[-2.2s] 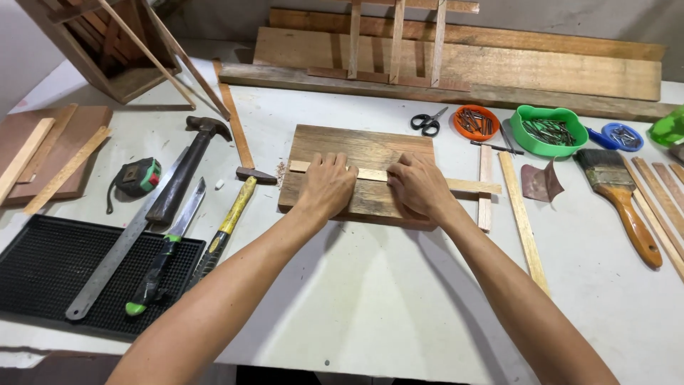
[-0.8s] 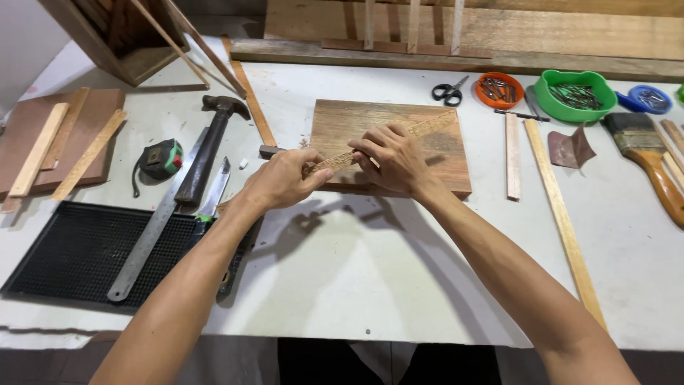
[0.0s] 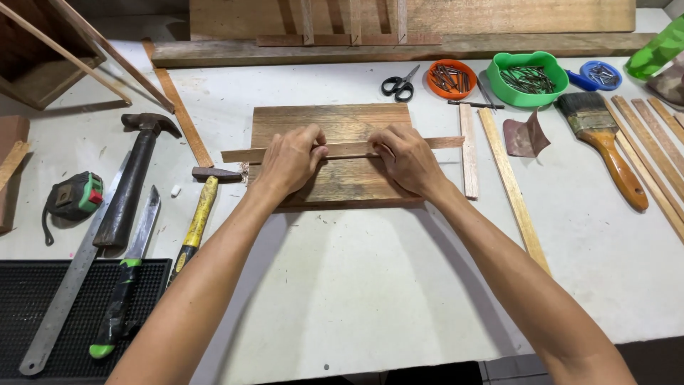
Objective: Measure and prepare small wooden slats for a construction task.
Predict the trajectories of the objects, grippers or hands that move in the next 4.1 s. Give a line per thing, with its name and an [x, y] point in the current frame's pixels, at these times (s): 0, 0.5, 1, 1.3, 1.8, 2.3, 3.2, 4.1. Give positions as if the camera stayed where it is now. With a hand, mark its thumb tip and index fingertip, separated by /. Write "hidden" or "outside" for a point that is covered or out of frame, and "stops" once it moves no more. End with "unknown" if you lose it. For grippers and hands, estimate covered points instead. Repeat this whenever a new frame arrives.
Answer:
pale thin wooden slat: [344, 150] [341, 148] [339, 151] [338, 153] [331, 148] [325, 145] [314, 144] [314, 144]
black and green tape measure: [76, 196] [76, 196] [76, 196] [76, 196] [76, 196] [76, 196] [76, 196] [64, 178]
left hand: [327, 149]/[319, 148] [323, 151]/[320, 147] [318, 162]/[312, 149] [326, 174]/[310, 143] [337, 189]/[307, 149] [308, 194]/[291, 151] [64, 234]/[19, 194] [86, 197]/[49, 165]
right hand: [375, 148]/[375, 145] [367, 150]/[367, 141] [358, 162]/[363, 154] [358, 164]/[359, 154] [362, 149]/[362, 146] [348, 165]/[345, 137] [98, 202]/[71, 179] [88, 169]/[83, 158]

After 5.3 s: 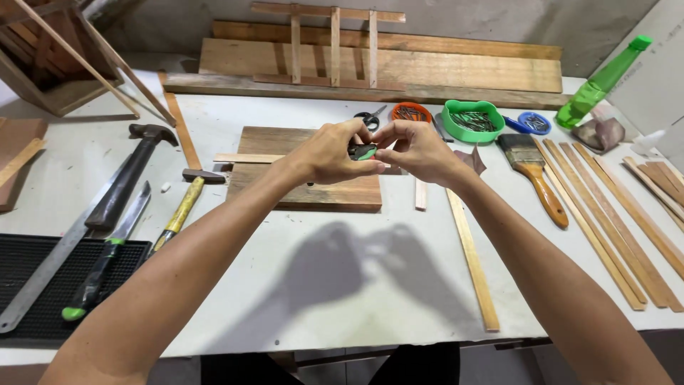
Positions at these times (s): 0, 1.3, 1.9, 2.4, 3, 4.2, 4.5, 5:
black and green tape measure: [362, 151] [374, 141] [355, 156] [357, 159] [348, 160] [325, 162] [323, 160] [320, 156]
left hand: [381, 171]/[365, 143] [384, 142]/[389, 141] [361, 151]/[359, 153] [365, 151]/[360, 158] [358, 150]/[346, 160] [351, 149]/[336, 152] [348, 137]/[333, 149] [349, 136]/[327, 147]
right hand: [377, 153]/[372, 141] [411, 141]/[417, 134] [412, 154]/[412, 154] [409, 159]/[407, 160] [401, 157]/[395, 160] [401, 158]/[398, 162] [401, 156]/[396, 161] [396, 156]/[392, 160]

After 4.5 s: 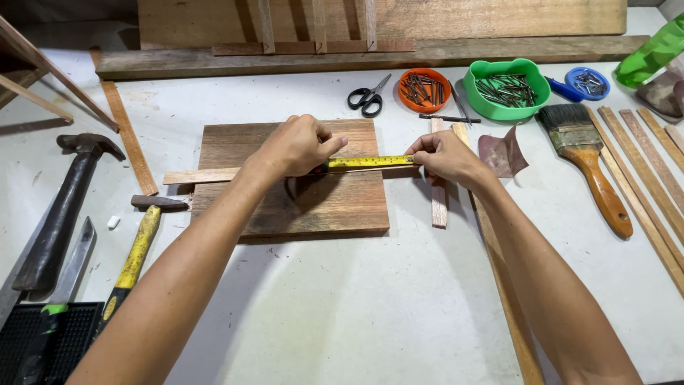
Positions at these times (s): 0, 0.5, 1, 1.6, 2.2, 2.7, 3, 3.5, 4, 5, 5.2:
black and green tape measure: [317, 166] [313, 162] [314, 156] [303, 151] [303, 151] [303, 151] [303, 151] [303, 151] [303, 151] [325, 165] [327, 168]
small white chalk piece: [113, 222] [113, 222] [113, 222] [113, 222] [113, 222] [113, 222] [113, 222] [118, 204] [124, 177] [349, 171] [345, 172]
left hand: [345, 144]/[327, 159] [346, 145]/[320, 157] [340, 170]/[311, 146] [376, 188]/[370, 191] [330, 214]/[315, 217] [91, 264]/[69, 268] [62, 242]/[45, 234] [72, 231]/[66, 228] [87, 202]/[78, 195] [318, 173]/[324, 171] [320, 165]/[318, 172]
right hand: [416, 157]/[409, 161] [409, 158]/[404, 160] [408, 158]/[403, 150] [449, 197]/[448, 183] [380, 208]/[377, 194] [132, 236]/[119, 229] [89, 229]/[81, 219] [94, 225]/[83, 215] [105, 197]/[99, 190] [353, 175]/[347, 169] [349, 175]/[349, 173]

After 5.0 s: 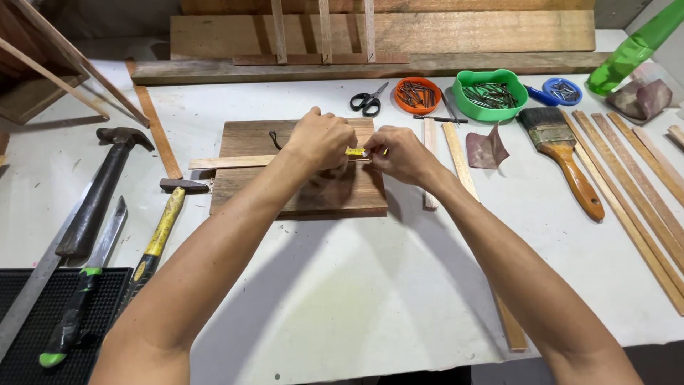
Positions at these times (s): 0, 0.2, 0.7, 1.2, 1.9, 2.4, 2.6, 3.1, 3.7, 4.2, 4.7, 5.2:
black and green tape measure: [344, 152] [345, 156] [348, 157] [351, 157] [347, 152] [336, 156] [328, 153] [335, 149] [321, 142] [260, 158] [242, 162] [292, 144]
small white chalk piece: [367, 155] [362, 158] [361, 160] [362, 160] [387, 168] [388, 175] stops
left hand: [340, 155]/[344, 154] [341, 149]/[339, 157] [347, 150]/[333, 157] [346, 146]/[334, 156] [345, 154]/[334, 158] [335, 148]/[345, 148] [324, 160]/[329, 146] [327, 152]/[337, 147] [318, 161]/[311, 153] [251, 161]/[253, 169] [228, 172]/[244, 158] [282, 145]/[290, 127]
right hand: [372, 155]/[366, 150] [367, 157]/[367, 155] [374, 165]/[368, 159] [369, 162]/[369, 159] [387, 170]/[389, 165] [391, 155]/[388, 149] [392, 154]/[390, 148] [394, 153]/[392, 144] [386, 143]/[385, 132] [345, 138]/[350, 149] [335, 139]/[334, 136] [302, 147]/[302, 140]

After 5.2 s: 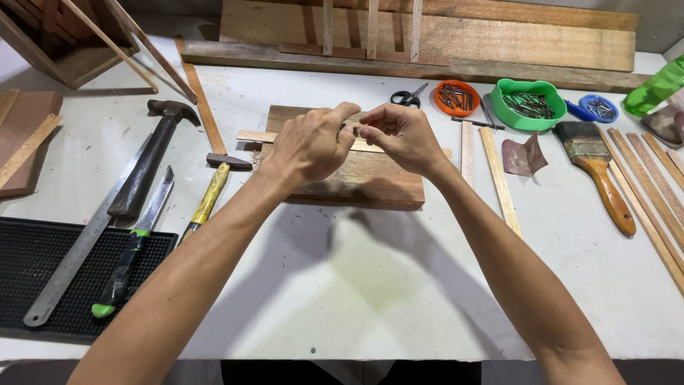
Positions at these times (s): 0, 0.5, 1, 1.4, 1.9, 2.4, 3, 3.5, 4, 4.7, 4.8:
black and green tape measure: [344, 129] [313, 147] [187, 170] [185, 181] [192, 182] [170, 185] stops
long yellowish wooden slat: [511, 216] [511, 216] [511, 216] [511, 216] [511, 216] [511, 216] [511, 216] [511, 216] [522, 222] [522, 200] [503, 186]
left hand: [349, 126]/[354, 111] [305, 137]/[307, 126] [200, 172]/[181, 157] [196, 188]/[177, 172] [194, 189]/[180, 163] [249, 191]/[230, 195] [458, 200]/[446, 193] [497, 196]/[489, 196] [502, 201]/[494, 199] [508, 178]/[498, 187] [501, 174]/[496, 173]
right hand: [362, 130]/[362, 124] [324, 145]/[322, 142] [210, 183]/[193, 161] [208, 193]/[194, 171] [202, 217]/[202, 175] [273, 199]/[271, 175] [505, 201]/[507, 182] [533, 207]/[534, 194] [509, 216]/[519, 193] [526, 181]/[519, 174] [509, 168]/[504, 162]

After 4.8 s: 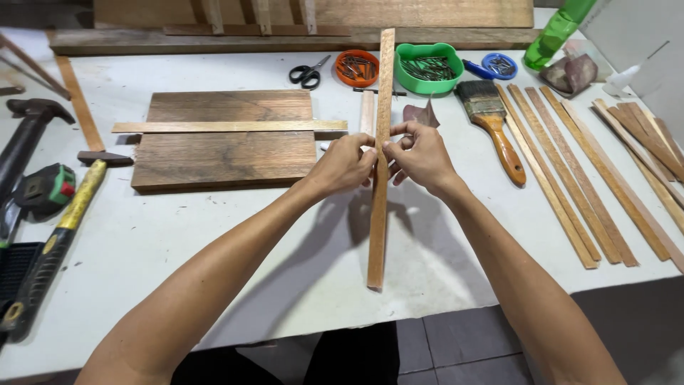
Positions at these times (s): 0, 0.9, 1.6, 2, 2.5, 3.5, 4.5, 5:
black and green tape measure: [47, 188] [47, 188] [47, 188] [47, 188] [47, 188] [53, 189] [57, 169] [169, 132]
long yellowish wooden slat: [382, 160] [242, 140] [227, 128] [238, 116] [244, 121] [227, 116] stops
left hand: [377, 149]/[380, 149] [220, 147]/[226, 137] [207, 123]/[214, 118] [224, 111]/[221, 110] [230, 115]/[228, 118] [22, 178]/[14, 156] [43, 196]/[18, 149] [154, 160]/[153, 115]
right hand: [385, 142]/[386, 137] [280, 150]/[281, 137] [269, 120]/[271, 115] [274, 109]/[280, 108] [275, 113]/[283, 116] [65, 174]/[56, 160] [57, 159]/[53, 147] [175, 124]/[169, 105]

